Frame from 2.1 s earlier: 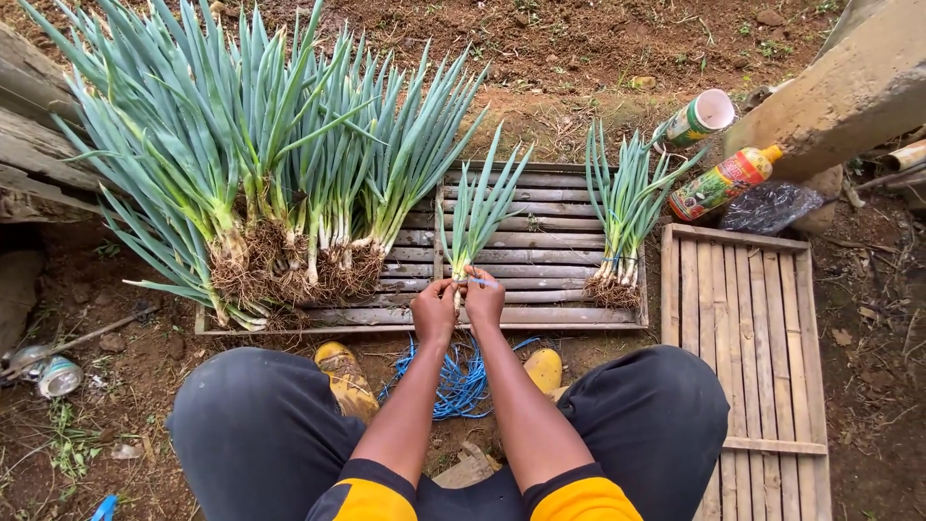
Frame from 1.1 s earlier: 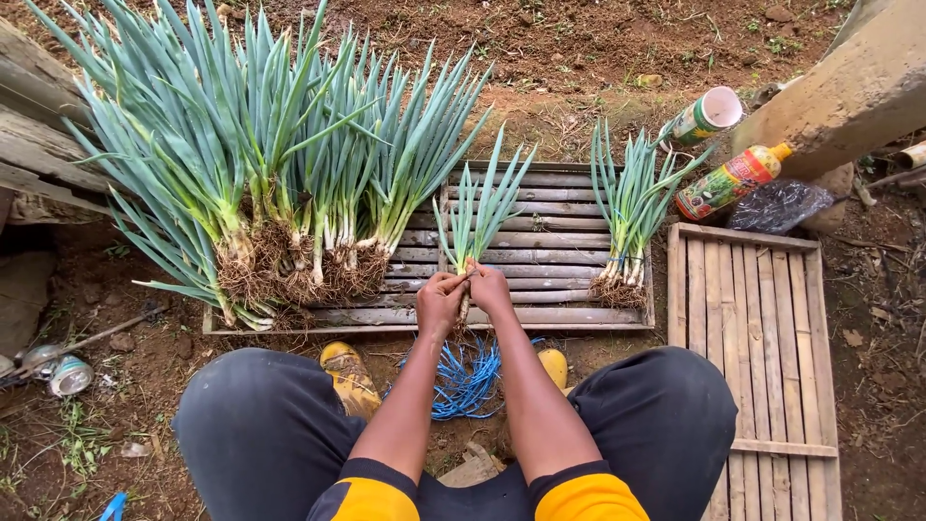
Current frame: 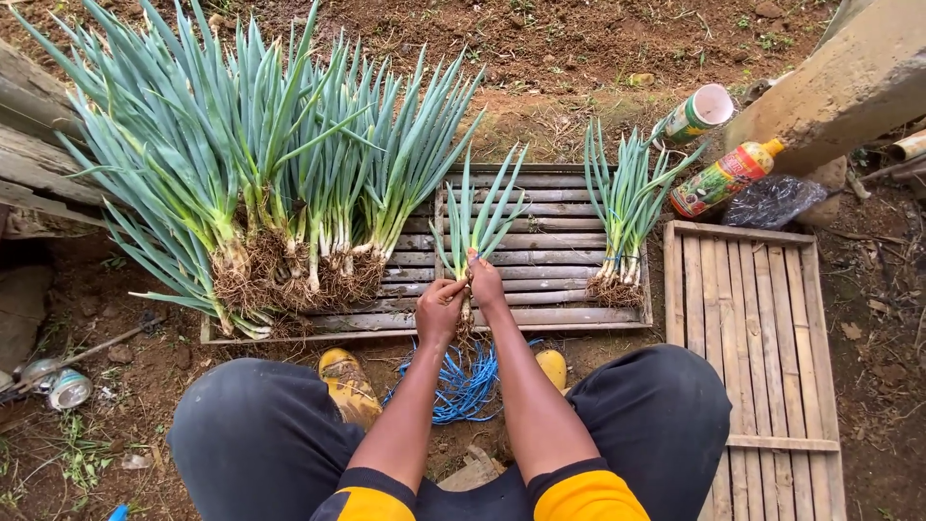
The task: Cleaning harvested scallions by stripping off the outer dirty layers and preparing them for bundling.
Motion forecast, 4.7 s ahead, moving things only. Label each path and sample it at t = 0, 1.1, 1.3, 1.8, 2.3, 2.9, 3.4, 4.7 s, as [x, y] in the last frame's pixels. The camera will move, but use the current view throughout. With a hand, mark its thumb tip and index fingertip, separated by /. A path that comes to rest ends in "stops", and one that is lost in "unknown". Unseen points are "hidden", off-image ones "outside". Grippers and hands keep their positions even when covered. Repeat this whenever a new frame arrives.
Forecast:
left hand: [465, 291]/[467, 282] [460, 299]/[459, 297] [457, 299]/[459, 295] [453, 296]/[452, 289] [457, 294]/[451, 290] [452, 295]/[453, 300] [451, 290]/[452, 295] [447, 299]/[449, 305]
right hand: [472, 255]/[463, 251] [439, 254]/[460, 249] [448, 257]/[463, 255] [458, 296]/[454, 289] [462, 298]/[463, 288] [465, 294]/[468, 287] [453, 303]/[460, 295] [489, 292]/[487, 290]

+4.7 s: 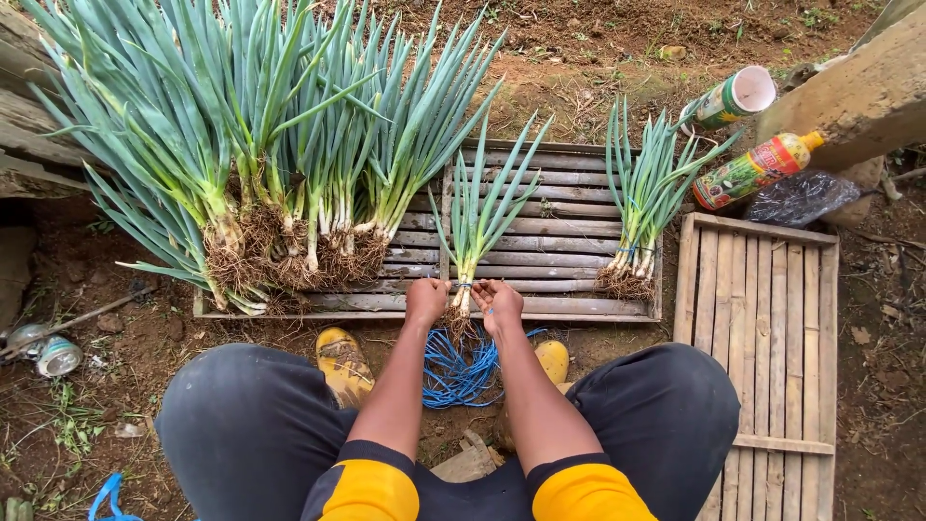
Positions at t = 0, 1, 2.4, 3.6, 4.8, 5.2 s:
left hand: [449, 287]/[450, 293] [468, 283]/[457, 270] [466, 278]/[465, 281] [463, 280]/[462, 287] [477, 268]/[475, 268] [469, 285]/[472, 277]
right hand: [493, 282]/[491, 280] [488, 271]/[491, 271] [502, 299]/[495, 305] [478, 278]/[476, 272] [471, 284]/[468, 284] [475, 277]/[472, 282]

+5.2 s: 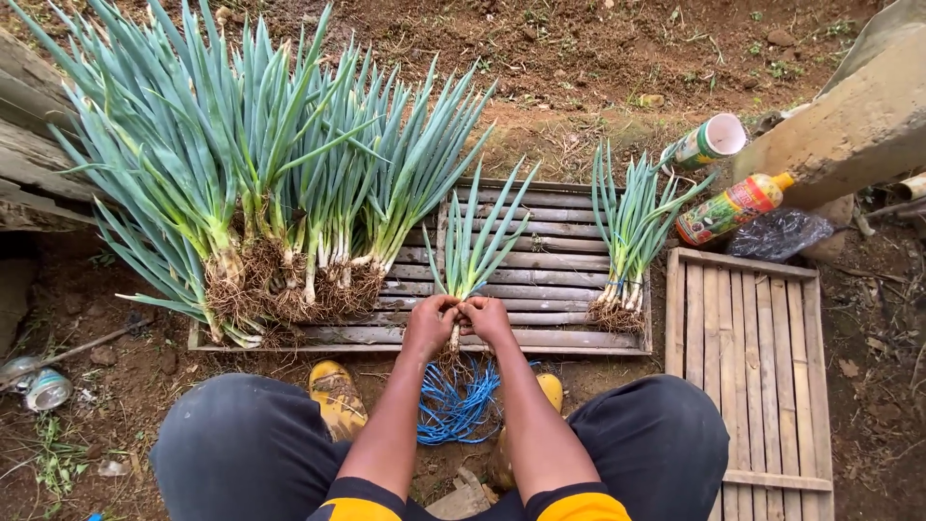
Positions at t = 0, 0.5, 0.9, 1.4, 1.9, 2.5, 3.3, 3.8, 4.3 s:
left hand: [456, 313]/[459, 305] [457, 315]/[456, 311] [452, 313]/[458, 312] [452, 317]/[452, 318] [459, 309]/[460, 310] [462, 306]/[461, 306] [446, 299]/[447, 304] [440, 298]/[445, 306] [467, 315]/[466, 310]
right hand: [462, 305]/[459, 310] [461, 307]/[459, 308] [464, 305]/[463, 306] [464, 316]/[471, 301] [472, 309]/[470, 308] [468, 311]/[468, 310] [472, 315]/[471, 316] [474, 314]/[474, 317] [477, 300]/[476, 299]

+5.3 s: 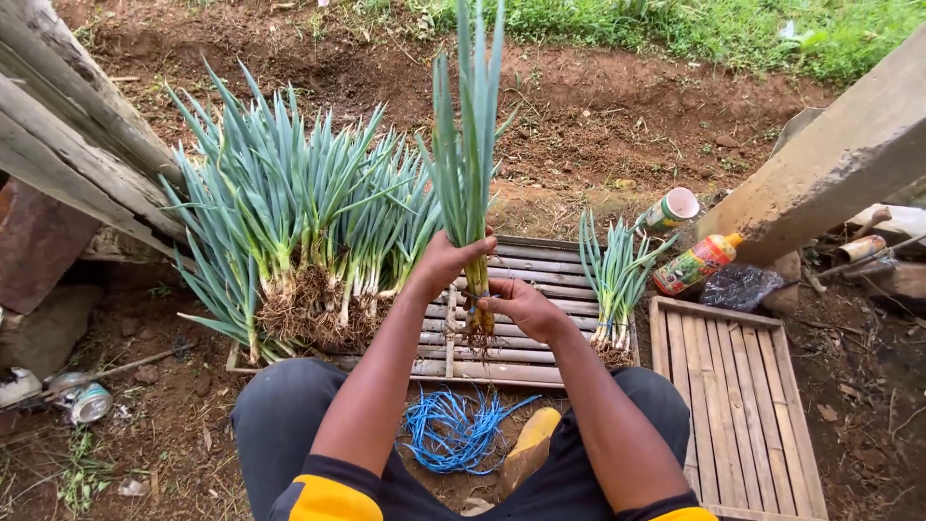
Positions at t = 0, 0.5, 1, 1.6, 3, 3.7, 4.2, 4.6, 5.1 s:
small bunch of scallions: [467, 203] [471, 208] [475, 216] [498, 244] [468, 220] [476, 230] [554, 217] [570, 217] [572, 214]
short piece of blue string: hidden hidden hidden [475, 308] hidden hidden [518, 262] stops
left hand: [503, 242]/[489, 236] [497, 253]/[488, 245] [506, 254]/[481, 247] [509, 259]/[506, 261] [487, 248]/[477, 241] [463, 213]/[455, 205] [490, 265]/[488, 261] [485, 294]/[484, 285] [499, 299]/[492, 289]
right hand: [481, 305]/[470, 293] [479, 308]/[470, 306] [469, 308]/[474, 295] [487, 304]/[477, 300] [468, 310]/[468, 298] [476, 301]/[469, 294] [530, 246]/[515, 247] [538, 243]/[531, 242] [530, 245]/[525, 242]

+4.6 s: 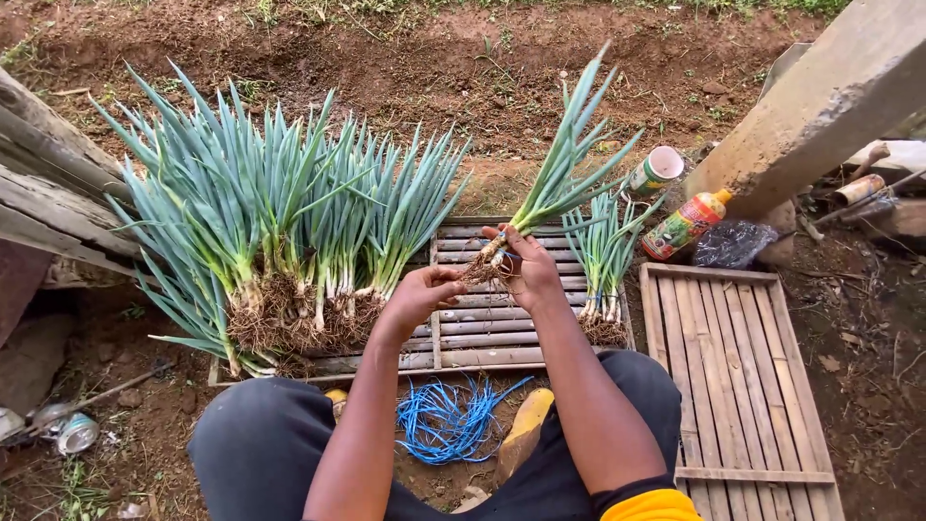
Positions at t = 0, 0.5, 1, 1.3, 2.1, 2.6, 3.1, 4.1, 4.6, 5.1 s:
small bunch of scallions: [543, 197] [545, 192] [552, 191] [558, 195] [529, 207] [490, 214] [525, 220] [507, 236] [550, 206] [608, 221]
short piece of blue string: [501, 252] [496, 255] [497, 256] [498, 258] hidden hidden [505, 290] [543, 283] [563, 280] [600, 271]
left hand: [460, 286]/[460, 276] [477, 288]/[471, 278] [485, 286]/[466, 276] [475, 292]/[469, 284] [452, 272]/[433, 247] [477, 292]/[470, 276] [510, 306]/[502, 279] [536, 259]/[514, 246] [551, 259]/[512, 234] [595, 278]/[582, 251]
right hand: [512, 227]/[505, 226] [502, 230]/[499, 227] [499, 230]/[503, 229] [500, 232]/[508, 230] [484, 246]/[496, 245] [469, 264]/[475, 256] [502, 266]/[506, 258] [525, 296]/[526, 295] [562, 262]/[562, 258] [617, 253]/[626, 247]

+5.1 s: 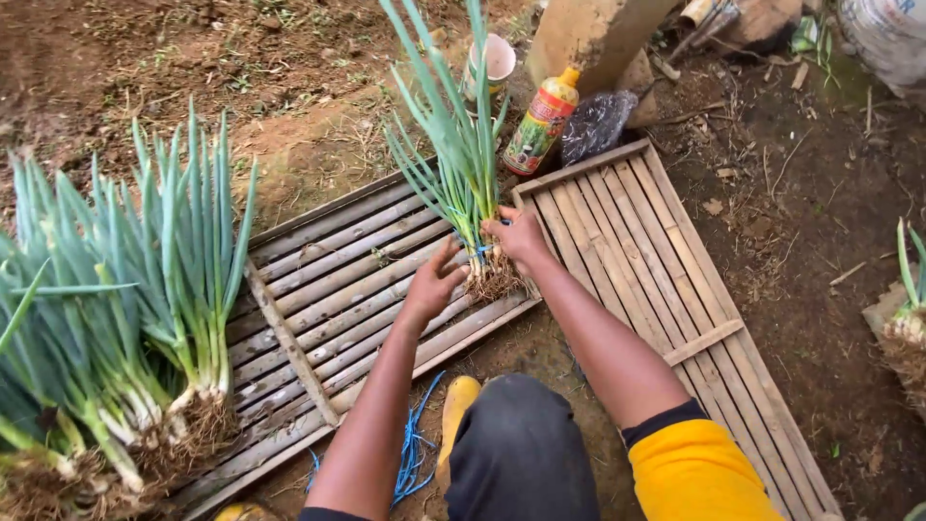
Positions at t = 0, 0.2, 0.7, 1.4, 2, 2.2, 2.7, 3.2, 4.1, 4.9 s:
small bunch of scallions: [469, 185] [481, 188] [477, 184] [449, 215] stops
left hand: [472, 269]/[450, 235] [485, 287]/[467, 255] [437, 311]/[417, 292] [376, 334]/[360, 317] [89, 428]/[48, 428] [54, 453]/[44, 437] outside outside outside outside
right hand: [489, 224]/[499, 210] [500, 236]/[510, 227] [488, 232]/[500, 225] [465, 222]/[466, 218] [193, 274]/[191, 268] [151, 358]/[148, 354] [36, 439]/[50, 418] [81, 431]/[86, 411] [87, 425]/[99, 405] [124, 398]/[145, 361]

